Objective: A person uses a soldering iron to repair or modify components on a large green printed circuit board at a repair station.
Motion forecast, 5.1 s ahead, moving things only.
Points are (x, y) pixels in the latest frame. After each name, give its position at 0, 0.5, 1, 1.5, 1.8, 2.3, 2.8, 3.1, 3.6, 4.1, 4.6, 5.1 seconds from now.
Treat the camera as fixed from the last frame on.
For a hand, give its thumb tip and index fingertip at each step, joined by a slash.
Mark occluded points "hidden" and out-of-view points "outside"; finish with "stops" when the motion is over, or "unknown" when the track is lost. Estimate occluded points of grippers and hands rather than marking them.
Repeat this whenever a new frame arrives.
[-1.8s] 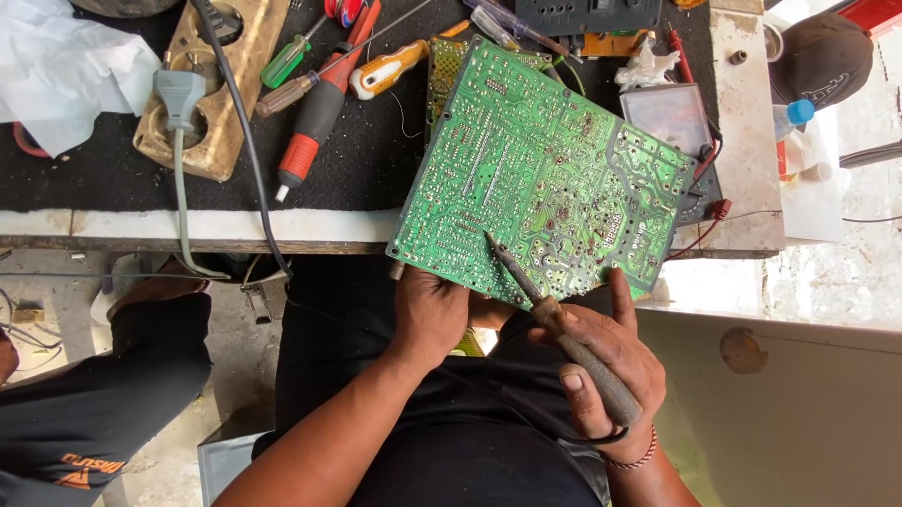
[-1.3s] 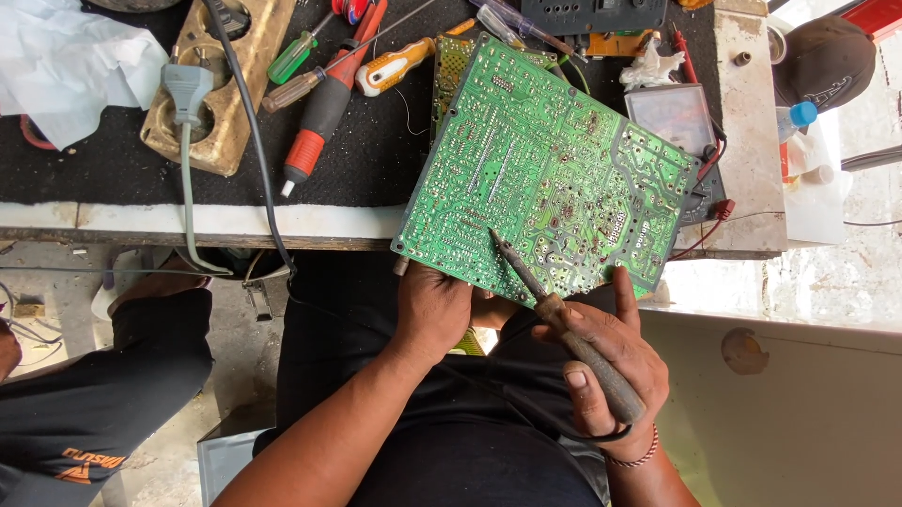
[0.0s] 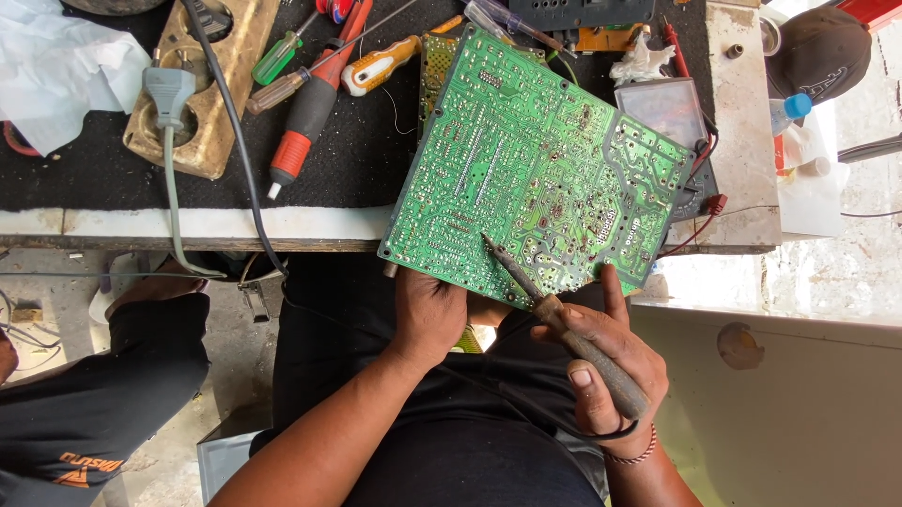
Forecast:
left hand: (469, 264)/(474, 277) (470, 264)/(476, 275) (468, 259)/(473, 268) (475, 261)/(481, 269) (477, 262)/(482, 268) (480, 261)/(486, 267) (477, 258)/(482, 262) (474, 255)/(479, 257) (472, 254)/(478, 254) (469, 253)/(475, 250) (468, 250)/(474, 246) (468, 248)/(473, 242)

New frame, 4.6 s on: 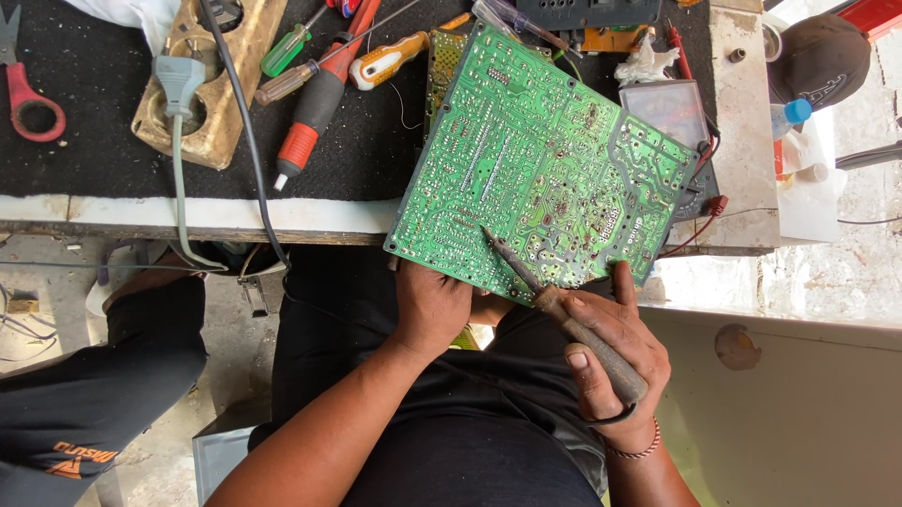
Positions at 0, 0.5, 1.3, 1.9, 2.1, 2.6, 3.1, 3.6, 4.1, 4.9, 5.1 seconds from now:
large green circuit board: (541, 166) (542, 166) (542, 168) (541, 167) (540, 166) (537, 174) (536, 174) (534, 172) (536, 172) (538, 176) (559, 158)
soldering iron: (565, 315) (568, 316) (567, 316) (566, 315) (566, 314) (573, 292) (579, 276) (572, 278) (576, 275) (595, 269) (708, 222)
left hand: (472, 245)/(477, 241) (471, 243)/(477, 237) (473, 241)/(476, 233) (472, 239)/(476, 229) (473, 237)/(476, 227) (476, 242)/(480, 230) (480, 286)/(488, 244) (485, 271)/(485, 256) (478, 269)/(471, 279) (485, 247)/(464, 275) (516, 217)/(520, 209)
right hand: (574, 350)/(571, 308) (578, 352)/(574, 312) (580, 352)/(574, 311) (578, 349)/(573, 309) (576, 349)/(573, 308) (523, 342)/(562, 306) (534, 307)/(570, 296) (530, 310)/(564, 297) (532, 310)/(568, 298) (546, 309)/(586, 294) (620, 264)/(684, 253)

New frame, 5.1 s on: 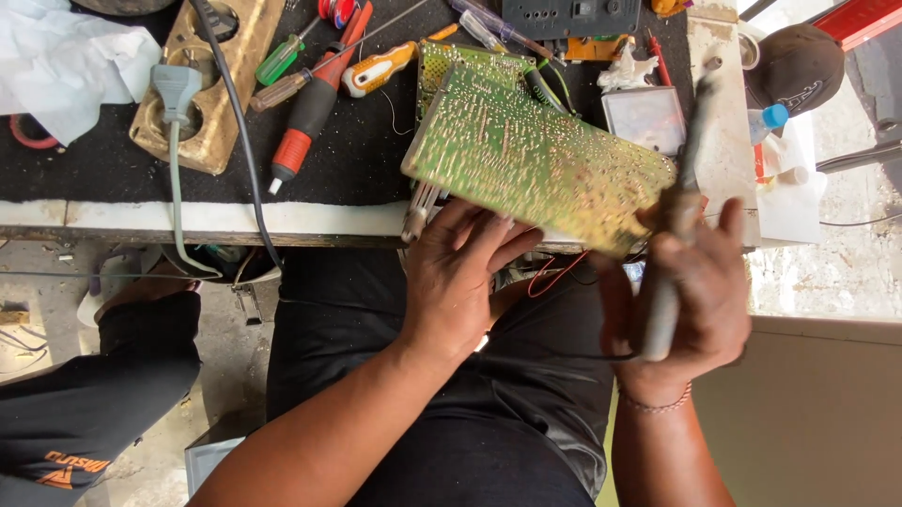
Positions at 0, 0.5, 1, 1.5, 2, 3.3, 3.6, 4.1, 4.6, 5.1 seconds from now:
large green circuit board: (543, 158) (593, 91) (605, 78) (587, 92) (548, 171) (533, 178) stops
soldering iron: (682, 214) (818, 84) (835, 60) (822, 76) (679, 224) (559, 318) (553, 324) stops
left hand: (505, 215)/(508, 208) (558, 129)/(575, 112) (582, 110)/(599, 102) (580, 127)/(597, 129) (519, 229)/(518, 211) (469, 279)/(479, 290) (469, 278)/(481, 274) (469, 277)/(483, 276) (469, 277)/(484, 282) (469, 276)/(479, 292)
right hand: (603, 257)/(660, 243) (697, 127)/(816, 113) (710, 109)/(830, 81) (700, 133)/(819, 112) (605, 274)/(666, 261) (557, 363)/(565, 310) (559, 366)/(560, 316) (554, 360)/(555, 315) stops

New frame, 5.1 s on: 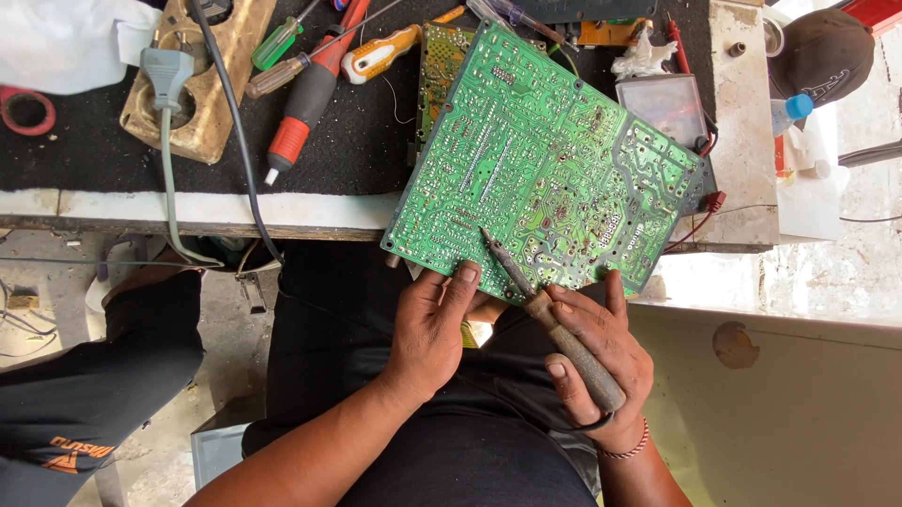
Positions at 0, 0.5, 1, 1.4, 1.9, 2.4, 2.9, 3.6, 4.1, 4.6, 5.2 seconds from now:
soldering iron: (552, 321) (553, 321) (553, 322) (553, 321) (551, 319) (553, 320) (573, 322) stops
left hand: (471, 272)/(481, 288) (470, 272)/(482, 291) (470, 269)/(486, 280) (470, 270)/(481, 291) (470, 268)/(482, 294) (470, 267)/(474, 300) (472, 269)/(494, 260) (472, 266)/(494, 247) (455, 262)/(460, 242) (467, 255)/(470, 254) (460, 252)/(463, 249)
right hand: (553, 360)/(557, 314) (553, 360)/(556, 314) (552, 360)/(556, 314) (552, 358)/(556, 312) (552, 358)/(556, 312) (553, 358)/(556, 312) (583, 361)/(578, 307) (575, 360)/(573, 312) stops

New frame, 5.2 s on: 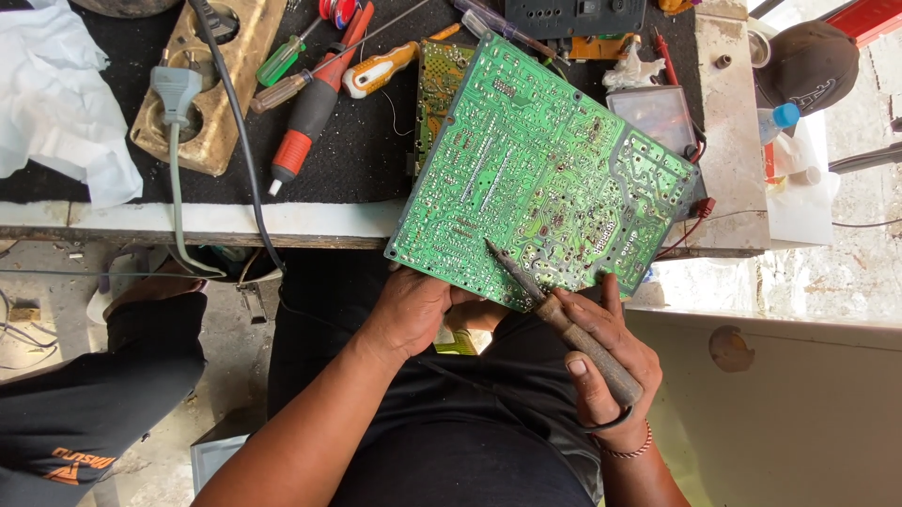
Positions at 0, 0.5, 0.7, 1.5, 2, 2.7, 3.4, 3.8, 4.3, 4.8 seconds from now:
large green circuit board: (541, 176) (541, 178) (543, 179) (541, 182) (535, 194) (552, 161) (482, 173) (479, 184) (475, 181) (483, 178)
soldering iron: (564, 323) (564, 324) (565, 323) (568, 325) (600, 324) (644, 274) (611, 283) (602, 320) (594, 337) (589, 336)
left hand: (458, 259)/(461, 256) (461, 261)/(462, 257) (463, 261)/(464, 255) (468, 263)/(470, 253) (469, 261)/(472, 235) (503, 206)/(506, 178) (466, 268)/(468, 226) (460, 266)/(470, 234) (458, 267)/(477, 250) (469, 268)/(492, 271)
right hand: (571, 358)/(570, 311) (574, 357)/(570, 312) (573, 357)/(572, 313) (579, 358)/(574, 312) (605, 371)/(615, 314) (640, 328)/(666, 263) (626, 335)/(635, 269) (612, 369)/(616, 312) (607, 383)/(605, 331) (606, 380)/(600, 328)

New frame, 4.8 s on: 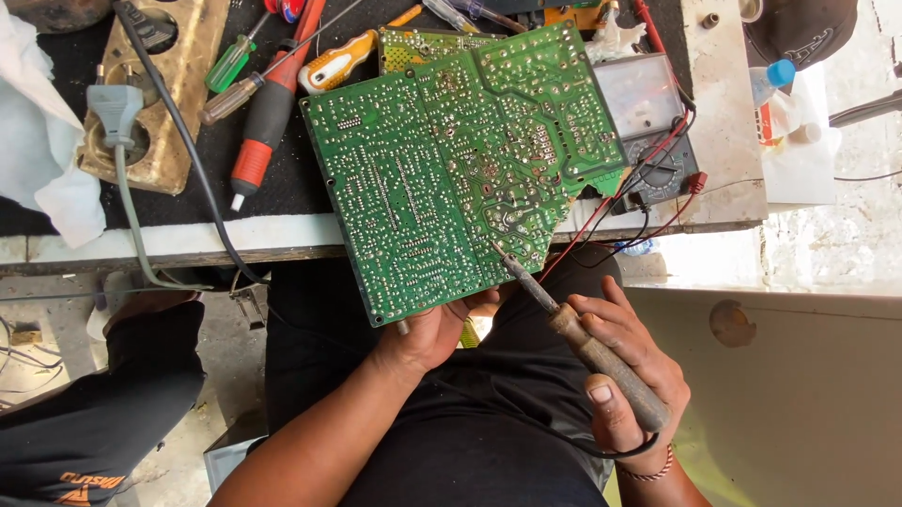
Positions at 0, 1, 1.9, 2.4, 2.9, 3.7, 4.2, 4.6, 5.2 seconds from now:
soldering iron: (578, 335) (554, 334) (550, 255) (555, 252) (556, 258) (567, 280) (539, 252) (540, 249) (547, 247)
left hand: (455, 265)/(479, 266) (446, 269)/(473, 260) (406, 273)/(432, 267) (406, 273)/(433, 268) (404, 273)/(433, 268) (432, 259)/(475, 252) (440, 260)/(479, 241) (463, 280)/(474, 245) (458, 274)/(458, 235)
right hand: (596, 381)/(589, 325) (571, 383)/(568, 324) (519, 304)/(545, 271) (524, 300)/(547, 265) (532, 320)/(552, 277) (535, 343)/(560, 307) (513, 288)/(530, 270) (507, 291)/(530, 269) (517, 285)/(540, 271)

